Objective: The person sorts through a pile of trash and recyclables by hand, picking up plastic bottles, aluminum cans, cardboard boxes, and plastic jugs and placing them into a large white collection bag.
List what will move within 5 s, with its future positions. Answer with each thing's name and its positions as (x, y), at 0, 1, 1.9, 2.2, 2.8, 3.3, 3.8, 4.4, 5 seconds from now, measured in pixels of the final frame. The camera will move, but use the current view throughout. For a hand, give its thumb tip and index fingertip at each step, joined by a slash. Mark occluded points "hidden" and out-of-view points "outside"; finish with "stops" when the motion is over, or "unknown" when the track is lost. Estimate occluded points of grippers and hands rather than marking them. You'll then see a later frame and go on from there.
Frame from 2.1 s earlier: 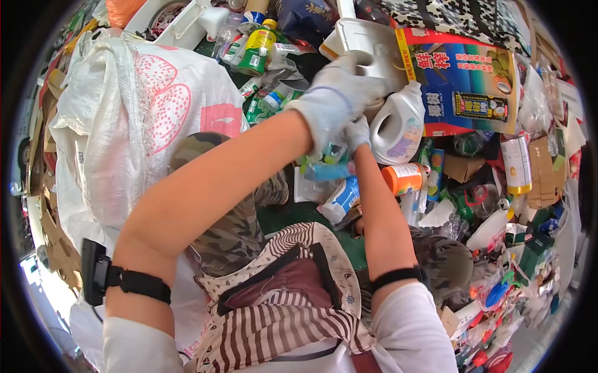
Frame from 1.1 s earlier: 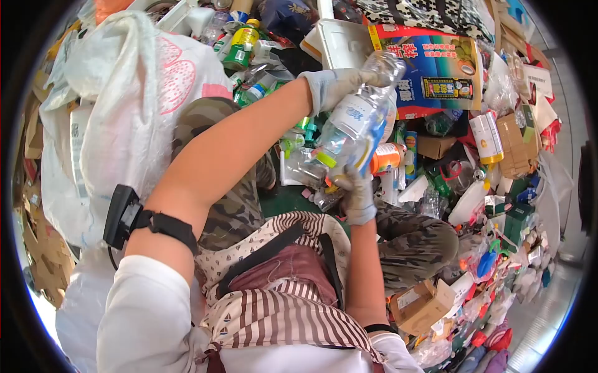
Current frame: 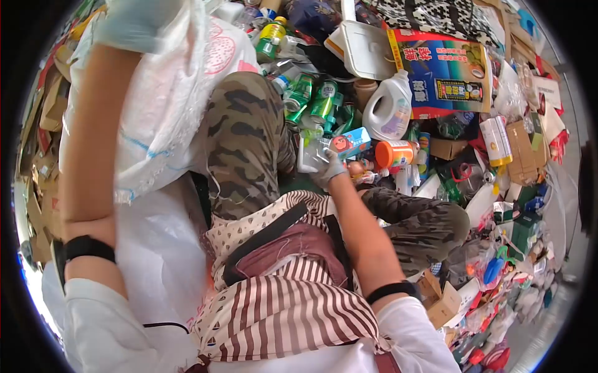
light blue cartoon carton: (350, 143) (391, 99) hidden hidden hidden hidden (348, 99) stops
wide clear plastic jar: (316, 152) (364, 102) (382, 82) (368, 79) (389, 102) (403, 100) (93, 18) (85, 91) (105, 100)
crumpled clear bottle with red label: hidden (442, 207) (442, 207) (442, 207) (370, 174) (433, 100) hidden hidden hidden
left hand: outside (386, 91)/(381, 95) (410, 28)/(412, 47) (389, 50)/(388, 58) (409, 97)/(412, 95) (404, 78)/(428, 92) unknown
right hand: (330, 145)/(319, 149) (373, 133)/(364, 122) (431, 185)/(427, 179) (424, 225)/(425, 232) (368, 177)/(368, 173) (441, 122)/(435, 108) (431, 95)/(415, 91) (410, 104)/(403, 103) (399, 106)/(391, 106)

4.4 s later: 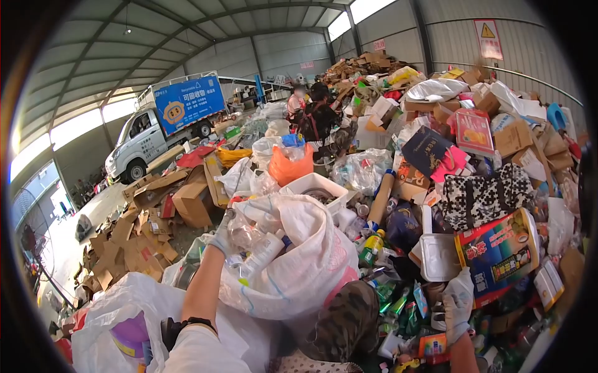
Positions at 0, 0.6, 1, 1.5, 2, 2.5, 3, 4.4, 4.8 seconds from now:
wide clear plastic jar: (246, 230) (251, 247) (243, 243) stops
ribbed water bottle with white label: hidden hidden hidden hidden hidden hidden (437, 334) (447, 314) (461, 309)
left hand: (233, 209)/(250, 218) (244, 223)/(253, 238) (240, 225)/(239, 233) (219, 243)/(209, 242) (214, 250)/(208, 253) (161, 230)/(161, 232) (425, 252)/(431, 246) (452, 285)/(453, 279) (443, 314)/(450, 297)
right hand: (446, 294)/(443, 294) (439, 297)/(436, 299) (442, 292)/(440, 292) (441, 294)/(438, 294) (437, 298)/(435, 298) (437, 300)/(436, 299) (422, 348)/(425, 348) (467, 312)/(476, 302) (481, 310)/(475, 302)

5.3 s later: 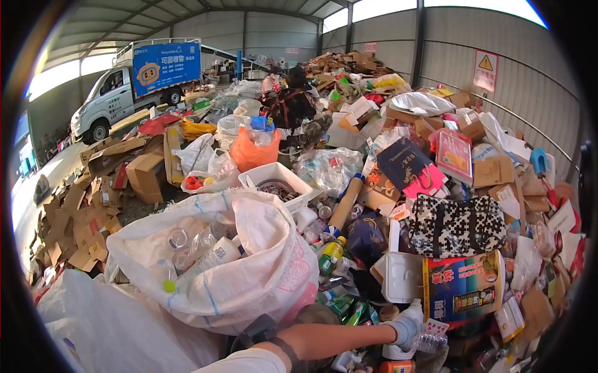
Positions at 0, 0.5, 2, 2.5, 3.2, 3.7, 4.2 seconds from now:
ribbed water bottle with white label: (428, 340) (411, 282) (436, 301) (424, 292) (426, 282) (248, 174) (203, 233)
small white bottle with pink cap: hidden hidden (442, 326) (436, 304) (426, 316) (250, 228) hidden
tall white-labelled bottle with black cap: outside outside outside outside (446, 341) (292, 240) (252, 242)
left hand: (407, 346)/(412, 330) (411, 290)/(411, 288) (442, 294)/(446, 300) (434, 285)/(434, 278) (427, 288)/(429, 293) (243, 168)/(262, 182) (214, 236)/(213, 242)
right hand: (446, 341)/(440, 333) (440, 356)/(437, 353) (442, 337)/(442, 327) outside/(422, 369) (451, 343)/(443, 339) (316, 219)/(298, 219) (243, 259)/(272, 235)

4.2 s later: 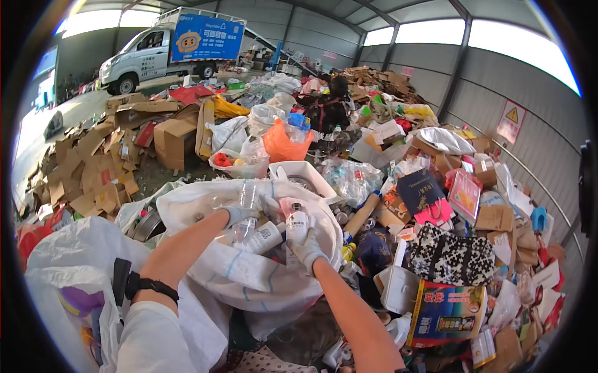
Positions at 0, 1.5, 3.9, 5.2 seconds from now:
ribbed water bottle with white label: (247, 211) hidden hidden (227, 216)
orange plastic jar: (373, 372) (373, 372) (373, 372) (379, 342)

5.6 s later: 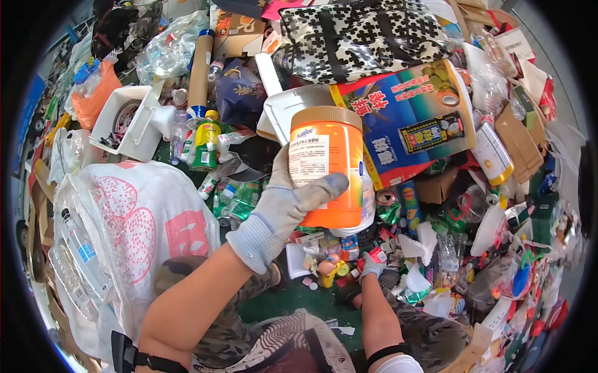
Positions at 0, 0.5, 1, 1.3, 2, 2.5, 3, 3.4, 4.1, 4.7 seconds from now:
orange plastic jar: (326, 168) (325, 174) (320, 153) (306, 162) (263, 164) (47, 280) (78, 272) (99, 249) (85, 278) (94, 283)
yellow toy doll: (328, 272) (328, 272) (328, 272) (321, 267) (329, 291) (247, 306) (197, 301) outside hidden hidden
small red container: (376, 256) (351, 254) (391, 273) (414, 284) stops
left hand: (342, 176)/(312, 144) (326, 187)/(301, 162) (322, 158)/(308, 138) (302, 165)/(288, 145) (237, 184)/(229, 133) unknown
right hand: (364, 254)/(381, 259) (353, 262)/(367, 245) (380, 267)/(388, 251) (315, 277)/(337, 256) (345, 304)/(327, 272) (276, 312)/(240, 273) (232, 303)/(199, 282) outside/(122, 362) unknown

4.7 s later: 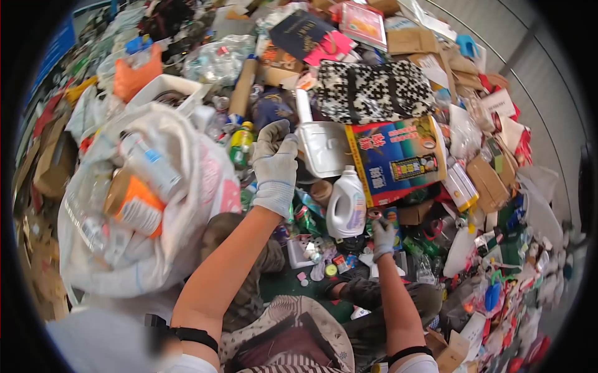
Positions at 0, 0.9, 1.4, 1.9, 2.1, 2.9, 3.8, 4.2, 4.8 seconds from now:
white detergent jug: (347, 204) (378, 225) (377, 175) hidden hidden hidden hidden hidden hidden
round black plastic lid: (351, 244) (351, 244) (351, 244) (351, 244) (348, 242) (365, 243) hidden hidden hidden
left hand: (291, 138)/(285, 126) (306, 139)/(312, 136) (314, 135)/(318, 137) (323, 141)/(328, 142) (326, 145)/(332, 147) (337, 149)/(341, 150) unknown
right hand: (372, 221)/(375, 217) (371, 253)/(362, 237) (367, 219)/(380, 207) (380, 278)/(382, 271) (362, 244)/(370, 237) (372, 247)/(372, 239) (317, 167)/(313, 165) (304, 202)/(300, 197) (395, 211)/(395, 210)

